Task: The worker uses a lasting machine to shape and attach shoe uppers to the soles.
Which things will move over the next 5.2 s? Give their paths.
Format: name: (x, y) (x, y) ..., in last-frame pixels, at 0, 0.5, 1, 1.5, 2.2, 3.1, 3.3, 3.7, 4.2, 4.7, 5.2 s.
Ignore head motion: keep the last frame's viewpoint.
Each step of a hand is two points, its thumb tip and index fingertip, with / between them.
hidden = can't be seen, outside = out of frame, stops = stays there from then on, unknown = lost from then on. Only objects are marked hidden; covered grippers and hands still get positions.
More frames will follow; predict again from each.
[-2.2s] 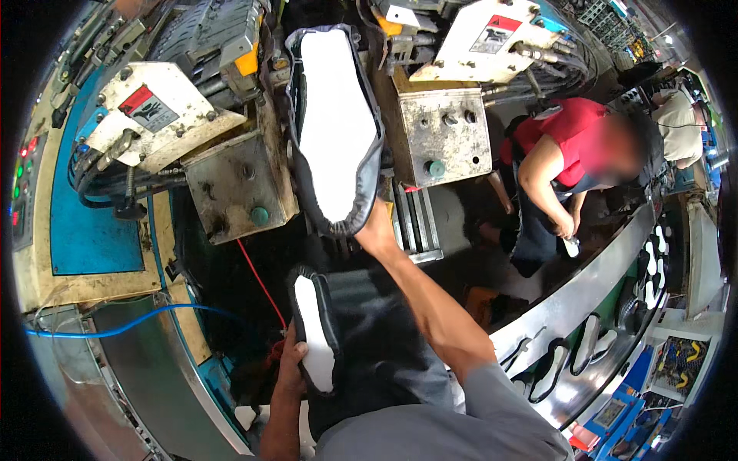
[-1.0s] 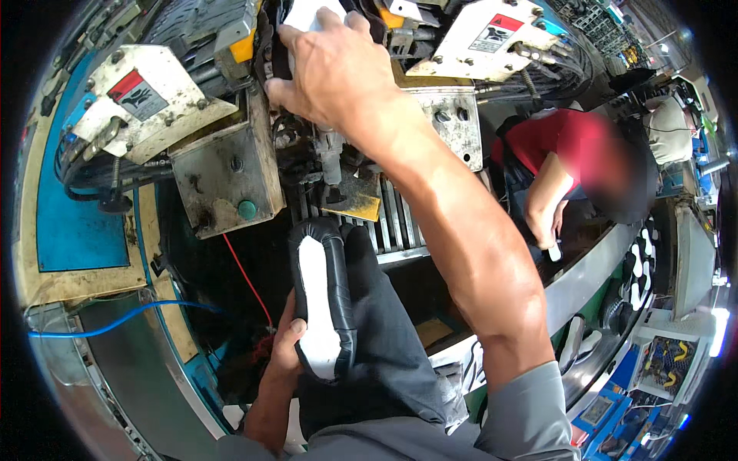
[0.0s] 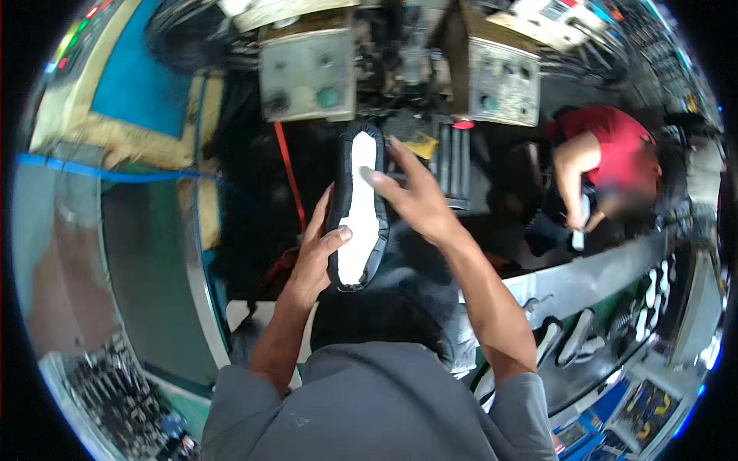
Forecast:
black shoe with white insole: (360, 207) (166, 213) (178, 236) hidden hidden hidden hidden hidden hidden hidden hidden
black shoe with white insole: hidden hidden (428, 375) (444, 379) (517, 317) (442, 307) (447, 309) stops
left hand: (350, 232)/(338, 186) (171, 221)/(157, 211) (332, 192)/(336, 174) (396, 222)/(401, 209) (530, 325)/(533, 287) (448, 255)/(453, 236) (443, 258)/(461, 238) (470, 259)/(471, 242) (447, 262)/(471, 246) (459, 266)/(471, 255) (467, 269)/(482, 256)
right hand: (374, 179)/(397, 144) (475, 344)/(478, 339) (405, 375)/(419, 376) (444, 385)/(441, 379) (498, 341)/(519, 317) (446, 301)/(480, 278) (463, 286)/(486, 262) (479, 286)/(484, 264) (454, 285)/(478, 253) (449, 282)/(470, 256) (482, 280)/(474, 256)

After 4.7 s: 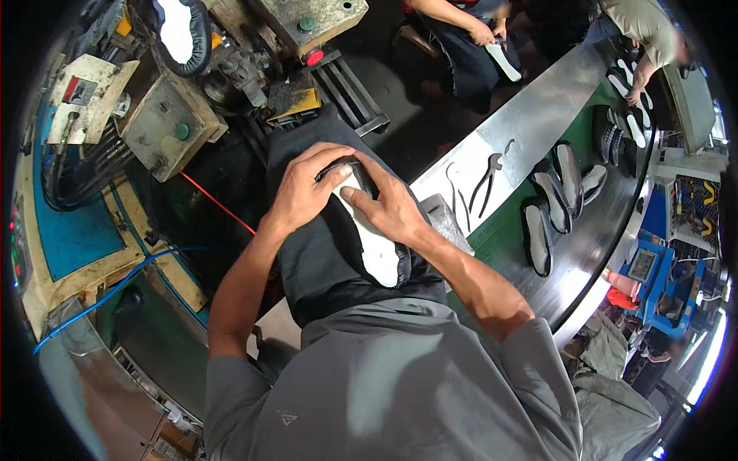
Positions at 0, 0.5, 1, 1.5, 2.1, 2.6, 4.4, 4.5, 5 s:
black shoe with white insole: (180, 30) (180, 30) (180, 30) (180, 30) (180, 30) (139, 83) (178, 122) (169, 131) (177, 258)
black shoe with white insole: (371, 225) (376, 220) (376, 228) (366, 190) (368, 154) outside hidden hidden hidden
left hand: (344, 168)/(349, 150) (351, 165)/(361, 143) (355, 168)/(360, 153) (321, 140)/(321, 132) (226, 101)/(237, 104) (136, 102)/(147, 81) (205, 177)/(204, 146) (205, 180)/(201, 150) (219, 255)/(206, 237)
right hand: (346, 190)/(356, 153) (376, 164)/(366, 149) (366, 207)/(375, 176) (384, 262)/(361, 231) (388, 235)/(374, 196) (222, 58)/(195, 19) (148, 31)/(146, 3) (156, 36)/(154, 6) (221, 236)/(227, 227)

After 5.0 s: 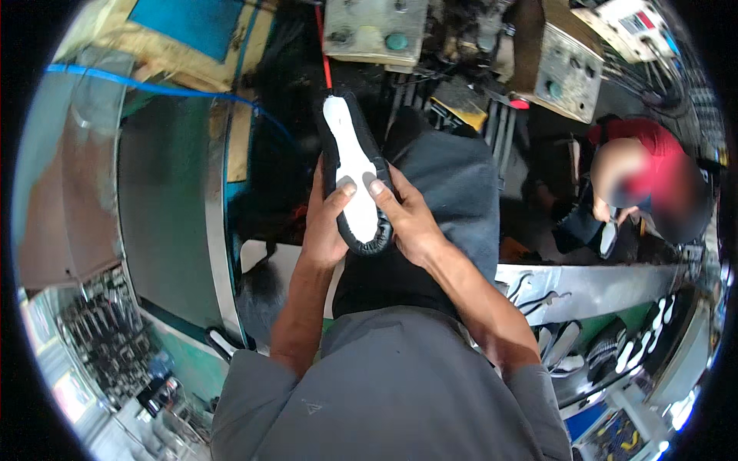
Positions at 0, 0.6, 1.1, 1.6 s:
black shoe with white insole: (355, 173) (160, 144) (203, 154) (203, 154)
left hand: (353, 189)/(336, 151) (202, 151)/(183, 142) (363, 141)/(365, 137) (497, 261)/(503, 242)
right hand: (374, 177)/(366, 165) (448, 234)/(446, 214) (502, 370)/(511, 373) (485, 361)/(493, 356)

